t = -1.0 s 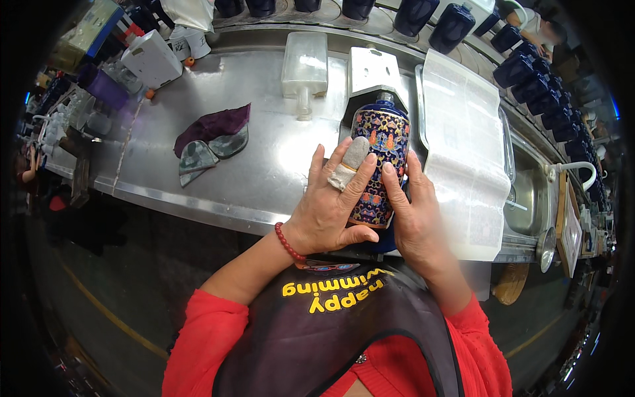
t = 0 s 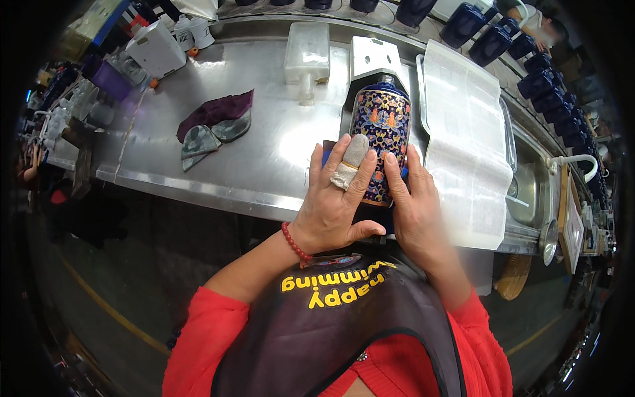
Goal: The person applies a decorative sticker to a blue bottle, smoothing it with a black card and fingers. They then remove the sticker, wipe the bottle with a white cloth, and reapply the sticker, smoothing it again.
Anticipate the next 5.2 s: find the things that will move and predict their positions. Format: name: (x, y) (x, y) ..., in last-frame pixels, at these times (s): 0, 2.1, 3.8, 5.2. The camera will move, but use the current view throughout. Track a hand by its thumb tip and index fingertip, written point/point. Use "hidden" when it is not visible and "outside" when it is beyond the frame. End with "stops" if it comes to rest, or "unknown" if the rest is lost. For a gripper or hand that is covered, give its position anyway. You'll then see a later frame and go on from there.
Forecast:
black scraper card: hidden (357, 225) (413, 98) (371, 119)
left hand: (386, 235)/(373, 154) (366, 206)/(347, 151) (366, 208)/(348, 150) (361, 208)/(341, 152)
right hand: (401, 197)/(388, 156) (394, 203)/(385, 192) (405, 133)/(402, 119) (394, 126)/(391, 117)

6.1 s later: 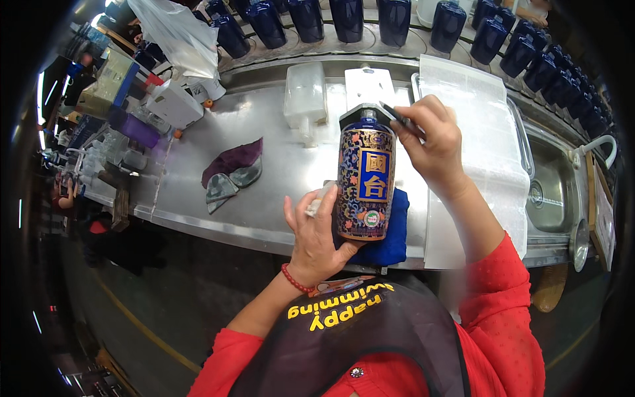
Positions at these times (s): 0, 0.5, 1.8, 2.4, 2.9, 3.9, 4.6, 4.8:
black scraper card: (400, 118) (360, 261) hidden (347, 244) (359, 149) (356, 165) (401, 180) (401, 181)
left hand: (365, 242)/(331, 190) (368, 242)/(334, 186) (366, 242)/(333, 183) (366, 246)/(335, 190) (365, 241)/(330, 189) (365, 242)/(332, 187) (370, 247)/(366, 196) (369, 246)/(357, 194)
right hand: (383, 164)/(381, 158) (376, 243)/(369, 236) (384, 246)/(379, 241) (370, 245)/(370, 239) (367, 192)/(361, 186) (372, 188)/(373, 179) (400, 189)/(402, 178) (400, 189)/(402, 180)

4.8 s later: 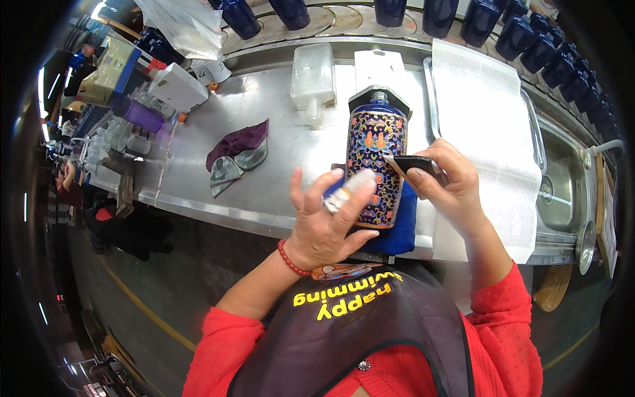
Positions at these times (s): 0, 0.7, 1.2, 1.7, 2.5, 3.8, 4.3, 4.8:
black scraper card: (412, 167) (375, 185) (385, 202) (367, 206) (436, 169) (399, 104) (366, 236) (398, 144)
left hand: (377, 234)/(366, 179) (374, 228)/(354, 164) (374, 228)/(343, 163) (374, 231)/(340, 164) (376, 249)/(394, 209) (376, 234)/(353, 180) (367, 226)/(344, 178) (366, 225)/(340, 176)
right hand: (411, 175)/(413, 166) (401, 200)/(388, 192) (387, 217)/(384, 208) (375, 212)/(370, 201) (432, 168)/(433, 162) (394, 127)/(397, 115) (380, 219)/(386, 211) (409, 163)/(402, 153)

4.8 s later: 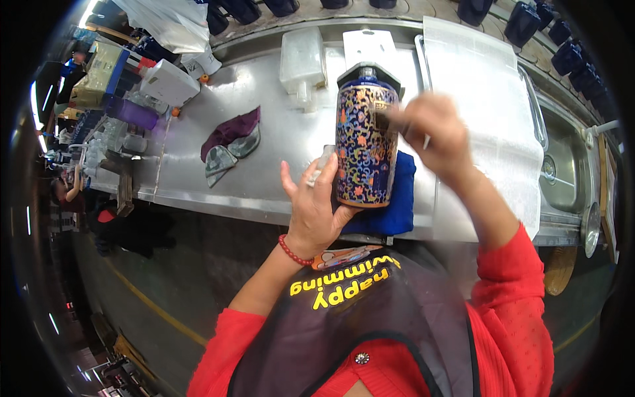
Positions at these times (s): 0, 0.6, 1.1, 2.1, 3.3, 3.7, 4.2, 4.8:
black scraper card: (389, 119) (378, 74) (354, 124) (370, 216) (350, 171) (355, 196) (405, 67) (415, 151)
left hand: (363, 206)/(332, 156) (363, 206)/(330, 158) (364, 210)/(335, 161) (367, 207)/(331, 153) (374, 211)/(337, 154) (368, 210)/(332, 153) (370, 212)/(332, 148) (375, 231)/(335, 139)
right hand: (403, 138)/(394, 128) (378, 90)/(388, 92) (363, 112)/(371, 106) (396, 228)/(386, 216) (367, 154)/(365, 145) (371, 197)/(376, 188) (397, 83)/(403, 74) (407, 145)/(409, 140)

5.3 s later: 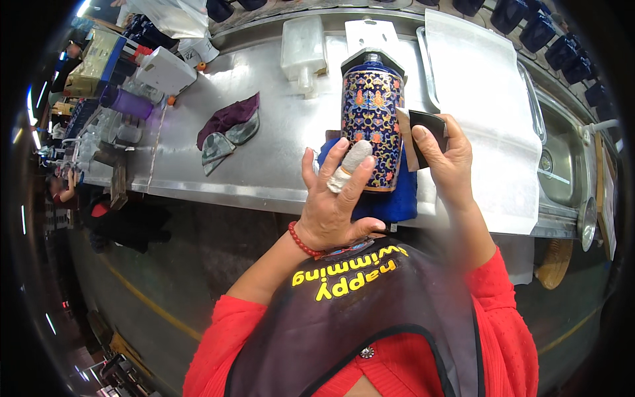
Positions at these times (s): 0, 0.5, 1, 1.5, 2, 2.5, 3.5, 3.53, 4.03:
black scraper card: (422, 137) (428, 141) (432, 133) hidden hidden hidden (403, 89) stops
left hand: (386, 230)/(369, 157) (370, 191)/(366, 122) (350, 172)/(355, 116) (374, 161)/(362, 98) (382, 166)/(364, 92) (387, 175)/(361, 96) (369, 169)/(383, 108) (370, 171)/(385, 112) (373, 183)/(392, 139)
right hand: (416, 128)/(418, 125) (421, 136)/(427, 122) (426, 125)/(432, 105) (408, 133)/(383, 99) (407, 132)/(381, 99) (411, 138)/(384, 106) (393, 73)/(400, 68) (394, 72)/(400, 68) (399, 71)/(403, 69)

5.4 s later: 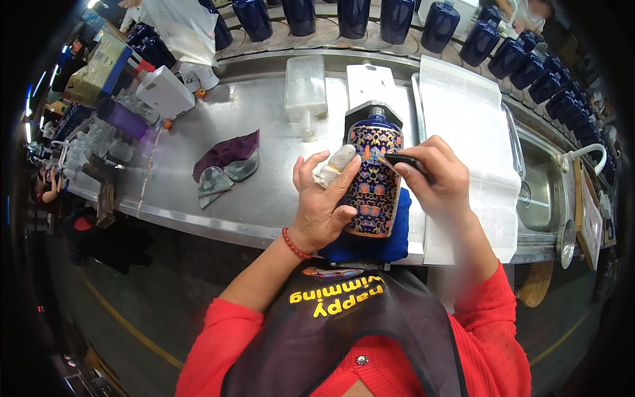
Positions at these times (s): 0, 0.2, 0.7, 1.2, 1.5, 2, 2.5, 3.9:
black scraper card: (402, 162) (408, 160) (408, 155) (405, 169) (404, 177) (415, 174) (407, 174) (418, 179)
left hand: (356, 212)/(355, 163) (365, 219)/(363, 167) (372, 218)/(367, 165) (333, 240)/(340, 189) (356, 205)/(358, 150) (376, 230)/(368, 164) (379, 234)/(368, 160) (405, 243)/(388, 167)
right hand: (395, 167)/(400, 155) (405, 163)/(410, 154) (402, 160)/(408, 148) (366, 154)/(365, 147) (401, 187)/(402, 176) (414, 167)/(417, 162) (403, 179)/(409, 165) (417, 161)/(419, 157)

